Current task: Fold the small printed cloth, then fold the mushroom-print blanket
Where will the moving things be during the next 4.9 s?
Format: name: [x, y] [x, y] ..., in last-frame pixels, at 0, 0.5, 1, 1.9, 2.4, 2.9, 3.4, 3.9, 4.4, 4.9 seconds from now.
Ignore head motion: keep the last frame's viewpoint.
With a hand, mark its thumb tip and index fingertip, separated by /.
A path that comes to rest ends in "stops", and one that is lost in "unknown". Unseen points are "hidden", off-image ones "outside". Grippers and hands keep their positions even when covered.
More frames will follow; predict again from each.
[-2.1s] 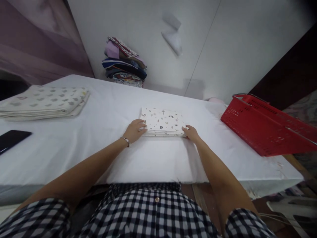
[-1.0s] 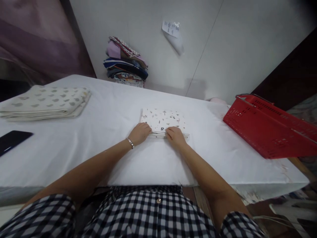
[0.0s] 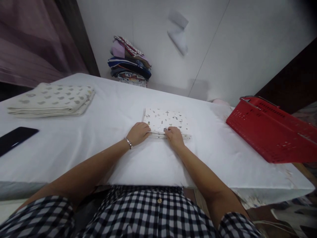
left hand: [150, 132]/[150, 133] [150, 134]/[149, 135] [152, 132]/[150, 133] [157, 142]/[160, 131] [152, 134]/[154, 135] [144, 128]/[143, 127] [145, 129]/[142, 129] [145, 130]/[142, 132] stops
right hand: [166, 133]/[164, 132] [167, 134]/[164, 132] [166, 136]/[164, 135] [178, 133]/[178, 128] [178, 133]/[178, 128] [159, 128]/[159, 123] [149, 119]/[147, 120] [145, 119]/[147, 120] [147, 119]/[148, 121] [147, 119]/[149, 123]

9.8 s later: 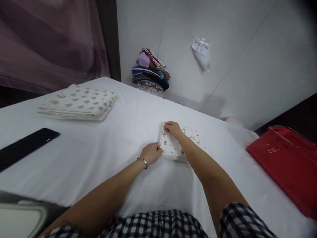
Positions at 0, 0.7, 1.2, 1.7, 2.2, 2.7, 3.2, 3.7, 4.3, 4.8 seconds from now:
left hand: [160, 149]/[158, 153] [160, 148]/[158, 152] [161, 147]/[164, 144] [160, 147]/[162, 145] [160, 148]/[163, 146] [160, 147]/[162, 146] [160, 147]/[162, 146] [160, 148]/[163, 146] [161, 147]/[160, 139] [165, 146]/[159, 139]
right hand: [166, 126]/[164, 125] [163, 145]/[162, 137] [170, 143]/[169, 135] [190, 146]/[191, 141] [163, 131]/[166, 124] [164, 129]/[167, 123] [185, 129]/[188, 126] [195, 135]/[198, 131] [207, 153]/[208, 152] unknown

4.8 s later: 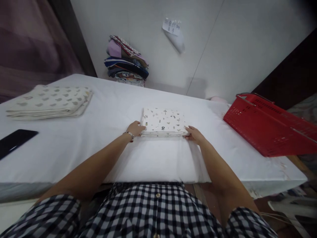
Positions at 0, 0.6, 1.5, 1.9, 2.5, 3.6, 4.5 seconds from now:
left hand: [146, 127]/[140, 123] [147, 130]/[143, 125] [156, 138]/[157, 137] [154, 138]/[156, 138] [152, 139]/[153, 137] [147, 139]/[148, 136] [146, 138]/[147, 135]

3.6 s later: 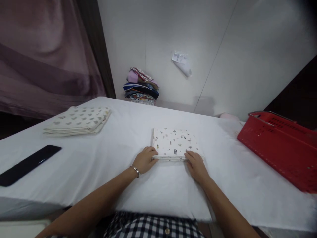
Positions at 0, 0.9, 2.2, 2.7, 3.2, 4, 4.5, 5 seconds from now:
left hand: [157, 159]/[158, 156] [156, 158]/[157, 155] [151, 156]/[151, 157] [153, 157]/[152, 160] stops
right hand: [189, 162]/[185, 154] [199, 162]/[197, 152] [205, 161]/[205, 155] [163, 157]/[161, 156] [157, 153]/[156, 154] [157, 157]/[155, 155] stops

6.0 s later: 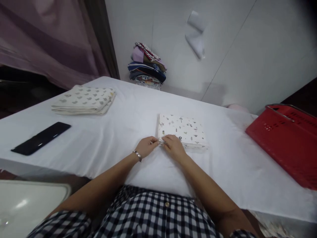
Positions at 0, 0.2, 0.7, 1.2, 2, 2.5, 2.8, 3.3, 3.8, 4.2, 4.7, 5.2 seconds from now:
small folded white printed cloth: [181, 130] [181, 130] [182, 128] [180, 129] [180, 130] [177, 131] [177, 131] [177, 131] [180, 131] [181, 130] [193, 133] [193, 131]
left hand: [160, 142]/[158, 144] [161, 140]/[158, 144] [163, 138]/[162, 135] [161, 140]/[161, 141] [162, 137]/[160, 140] [171, 125]/[167, 117] [173, 122]/[167, 116] [170, 118]/[165, 112] [162, 124]/[156, 122] [165, 126]/[158, 126] [177, 134]/[170, 131] [169, 124]/[168, 121]
right hand: [163, 144]/[160, 140] [163, 144]/[160, 141] [169, 148]/[165, 143] [213, 141]/[210, 142] [206, 141]/[207, 143] [187, 127]/[189, 122] [186, 125]/[188, 120] [186, 121]/[188, 117] [201, 130]/[204, 130] [199, 132]/[199, 133] [209, 129]/[212, 125] [188, 135]/[187, 129]

